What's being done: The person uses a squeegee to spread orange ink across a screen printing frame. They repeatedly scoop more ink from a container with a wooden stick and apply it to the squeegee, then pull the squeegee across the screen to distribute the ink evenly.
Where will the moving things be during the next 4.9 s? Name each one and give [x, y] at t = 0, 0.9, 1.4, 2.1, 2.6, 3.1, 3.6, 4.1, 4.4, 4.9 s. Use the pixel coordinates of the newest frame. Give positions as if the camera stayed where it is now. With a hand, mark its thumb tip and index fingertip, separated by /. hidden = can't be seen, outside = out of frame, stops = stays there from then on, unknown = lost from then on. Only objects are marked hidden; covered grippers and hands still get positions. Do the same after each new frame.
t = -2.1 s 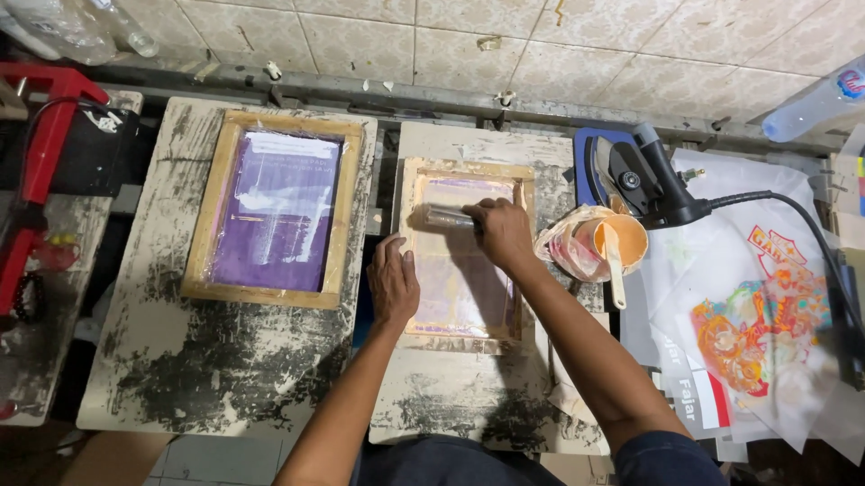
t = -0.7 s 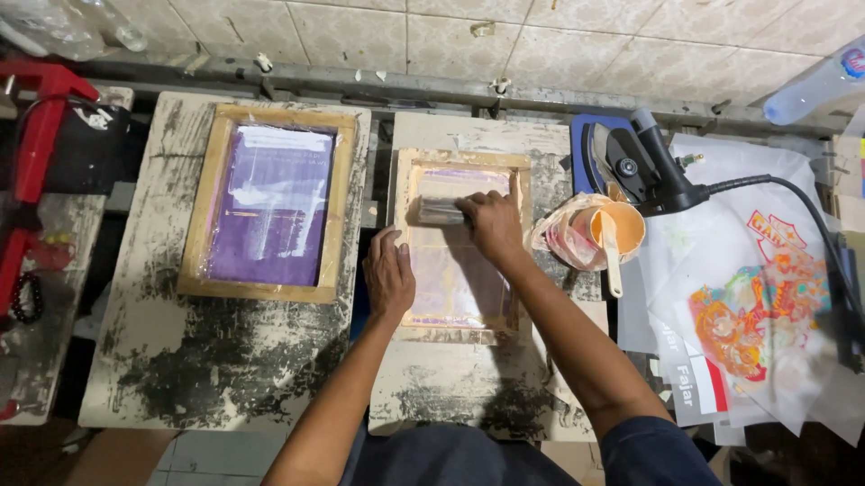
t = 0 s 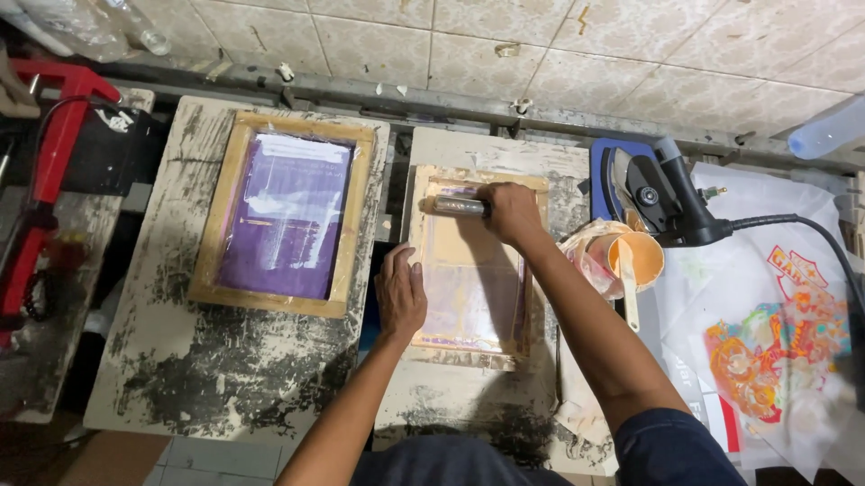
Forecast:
small metal-handled squeegee: [464, 207] [463, 270] [464, 262] [471, 257] [463, 267] [462, 246] [464, 213] [468, 245] [463, 273] [464, 225]
right hand: [487, 221]/[485, 211] [489, 269]/[479, 262] [492, 270]/[484, 264] [494, 266]/[484, 253] [493, 280]/[486, 269] [477, 253]/[470, 240] [488, 227]/[488, 221] [491, 252]/[486, 246] [485, 277]/[474, 264] [486, 236]/[483, 228]

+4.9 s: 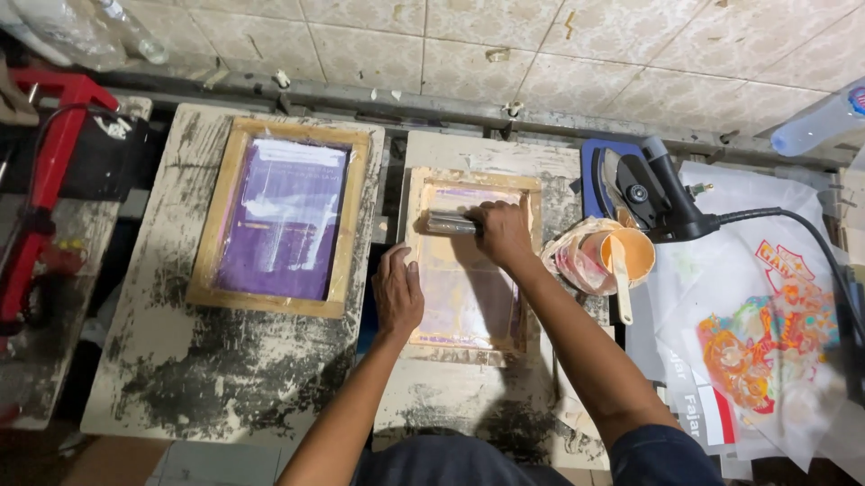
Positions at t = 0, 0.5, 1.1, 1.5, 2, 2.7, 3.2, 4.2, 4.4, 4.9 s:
small metal-handled squeegee: [458, 224] [464, 242] [461, 213] [458, 277] [459, 265] [457, 201] [456, 265] [462, 219] [460, 228] [463, 226]
right hand: [480, 235]/[476, 228] [484, 253]/[476, 243] [489, 230]/[487, 221] [488, 285]/[481, 275] [477, 269]/[470, 260] [480, 212]/[479, 207] [485, 273]/[484, 269] [489, 233]/[483, 226] [484, 240]/[481, 232] [482, 242]/[475, 232]

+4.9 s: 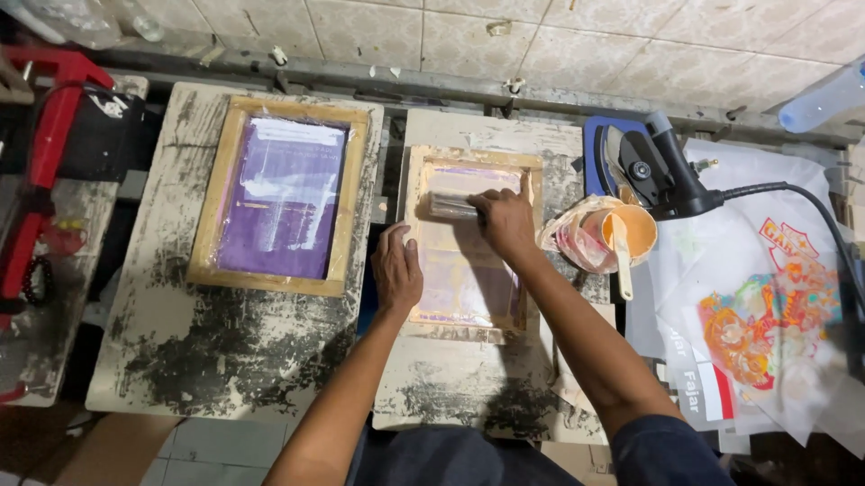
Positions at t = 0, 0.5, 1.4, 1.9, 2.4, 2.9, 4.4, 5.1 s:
small metal-handled squeegee: [459, 208] [463, 196] [458, 246] [460, 206] [467, 217] [462, 198] [451, 210] [461, 269]
right hand: [479, 225]/[473, 214] [489, 212]/[482, 199] [479, 252]/[468, 242] [489, 224]/[485, 216] [489, 232]/[481, 221] [489, 213]/[481, 202] [476, 216]/[475, 208] [486, 263]/[483, 260]

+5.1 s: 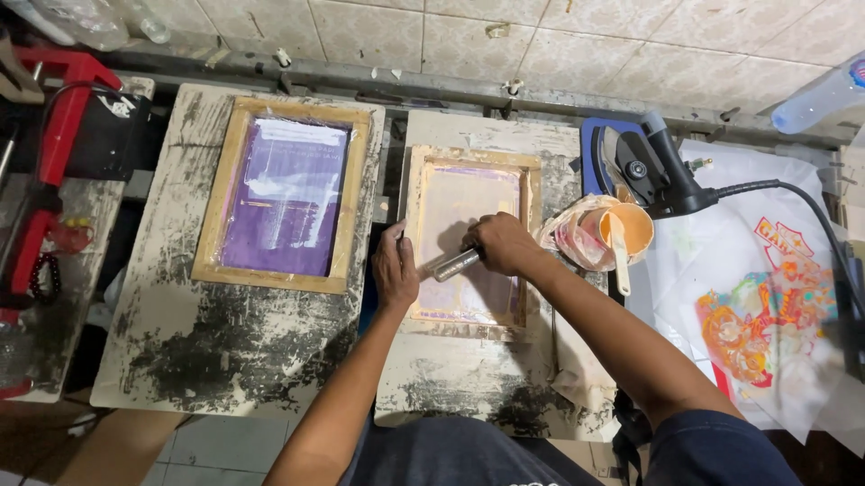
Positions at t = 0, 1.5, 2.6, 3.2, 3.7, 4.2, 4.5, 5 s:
small metal-handled squeegee: [459, 262] [452, 230] [453, 236] [461, 194] [451, 238] [455, 249] [456, 184] [451, 239]
right hand: [484, 256]/[481, 253] [480, 235]/[478, 233] [483, 245]/[478, 240] [485, 204]/[481, 202] [483, 250]/[481, 247] [478, 251]/[471, 247] [481, 195]/[478, 193] [482, 247]/[476, 240]

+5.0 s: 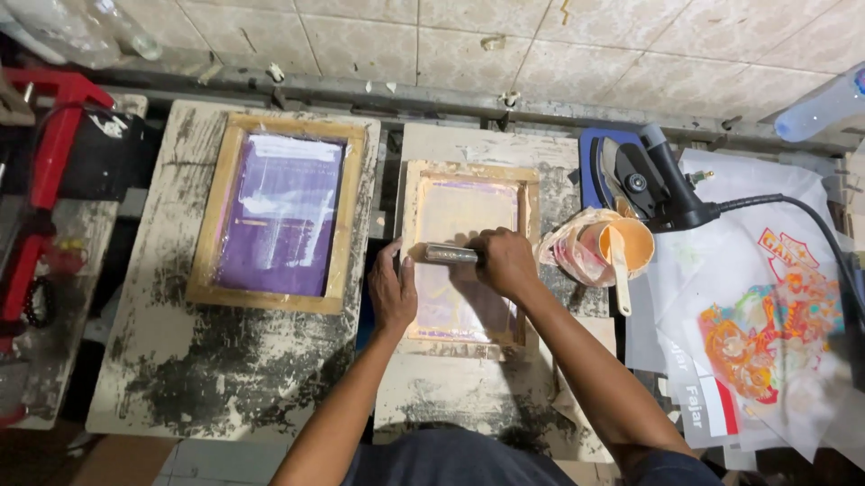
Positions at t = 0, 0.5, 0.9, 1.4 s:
small metal-handled squeegee: [453, 255] [459, 253] [470, 202] [468, 244]
right hand: [484, 263]/[478, 256] [484, 263]/[474, 251] [498, 212]/[492, 204] [499, 258]/[493, 255]

